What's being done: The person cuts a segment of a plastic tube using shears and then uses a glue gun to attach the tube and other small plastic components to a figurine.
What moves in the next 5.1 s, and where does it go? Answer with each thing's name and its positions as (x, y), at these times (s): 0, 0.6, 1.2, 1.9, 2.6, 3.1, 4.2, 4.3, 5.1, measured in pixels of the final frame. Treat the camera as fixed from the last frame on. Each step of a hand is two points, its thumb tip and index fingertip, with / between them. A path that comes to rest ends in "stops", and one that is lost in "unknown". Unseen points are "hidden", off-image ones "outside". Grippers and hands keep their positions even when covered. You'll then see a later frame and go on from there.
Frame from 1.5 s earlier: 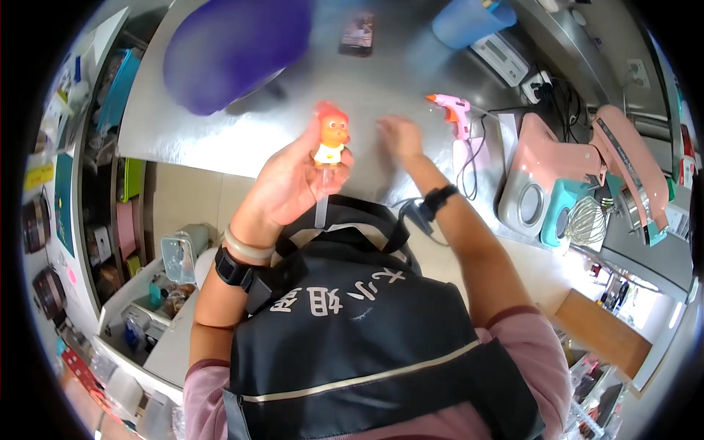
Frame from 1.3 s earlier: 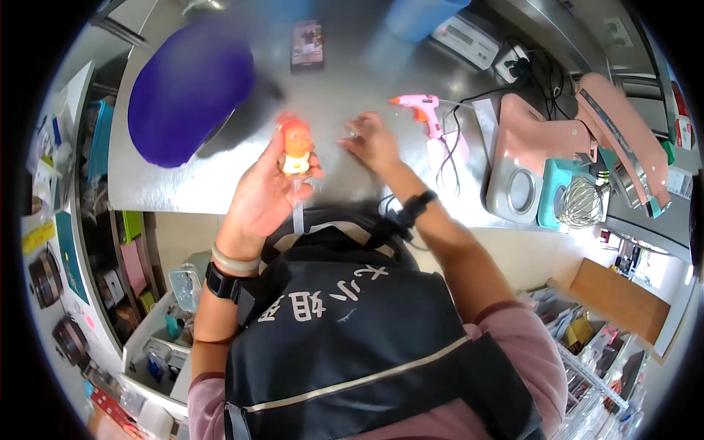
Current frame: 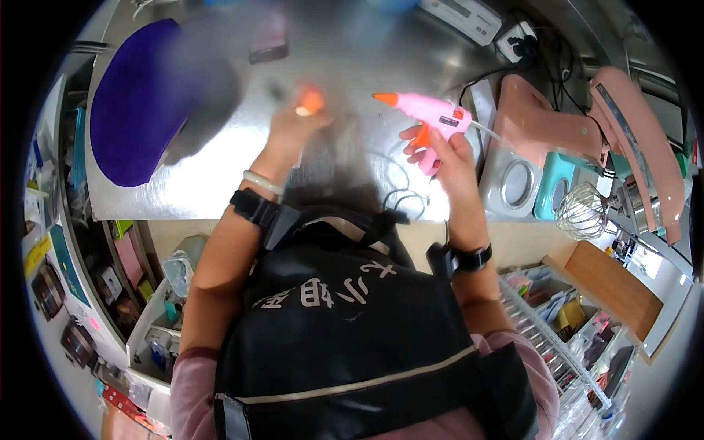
orange figurine with red hat on a clear tube: (310, 102) (268, 83) (265, 91) (275, 96) (267, 115) (272, 138) (270, 163) stops
pink hot glue gun: (433, 115) (426, 129) (431, 134) (419, 80) (404, 101) stops
small clear plastic ball: hidden (316, 87) (319, 97) (318, 104) (309, 133) (319, 174) (333, 193) (335, 193) (319, 203)
left hand: (327, 115)/(318, 105) (292, 88)/(301, 80) (295, 100)/(296, 87) (293, 101)/(309, 100) (284, 125)/(298, 123) (277, 155)/(312, 139) (208, 157)/(285, 130) (212, 163)/(285, 133) (229, 187)/(268, 115)
right hand: (434, 129)/(416, 122) (421, 157)/(409, 130) (427, 167)/(415, 137) (425, 88)/(416, 87) (408, 106)/(397, 81) (319, 189)/(316, 155) (332, 206)/(340, 176) (335, 209)/(343, 178) (320, 215)/(323, 186)

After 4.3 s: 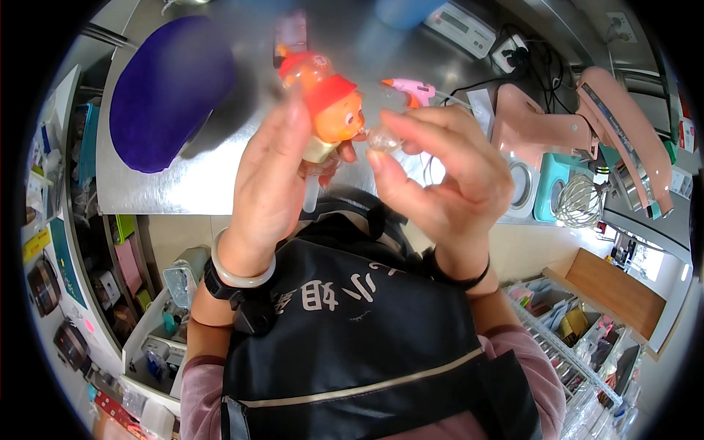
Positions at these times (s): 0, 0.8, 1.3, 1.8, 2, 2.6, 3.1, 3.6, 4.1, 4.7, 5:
orange figurine with red hat on a clear tube: (330, 114) (328, 117) (323, 117) (316, 138) (325, 150) (299, 131) (304, 111) (315, 117) (333, 92) (329, 102) (331, 100)
pink hot glue gun: (415, 91) (415, 91) (415, 91) (415, 91) (415, 91) (415, 91) (415, 91) (417, 88) (434, 85) stops
small clear plastic ball: (383, 140) (368, 146) (362, 148) (360, 143) (365, 150) (341, 164) (329, 136) (324, 126) (312, 87) (315, 97) (316, 96)
left hand: (283, 102)/(340, 95) (298, 120)/(323, 83) (292, 125)/(314, 88) (305, 163)/(316, 109) (320, 178)/(323, 114) (253, 135)/(304, 93) (308, 134)/(317, 108) (313, 136)/(310, 119) (323, 114)/(340, 104) (314, 132)/(317, 136) (325, 145)/(316, 130)
right hand: (378, 160)/(394, 121) (365, 165)/(378, 127) (353, 172)/(373, 127) (353, 157)/(353, 121) (369, 138)/(361, 123) (378, 115)/(371, 160) (485, 104)/(500, 99) (416, 110)/(426, 107) (367, 84)/(358, 83) (367, 100)/(368, 101) (401, 141)/(399, 151)

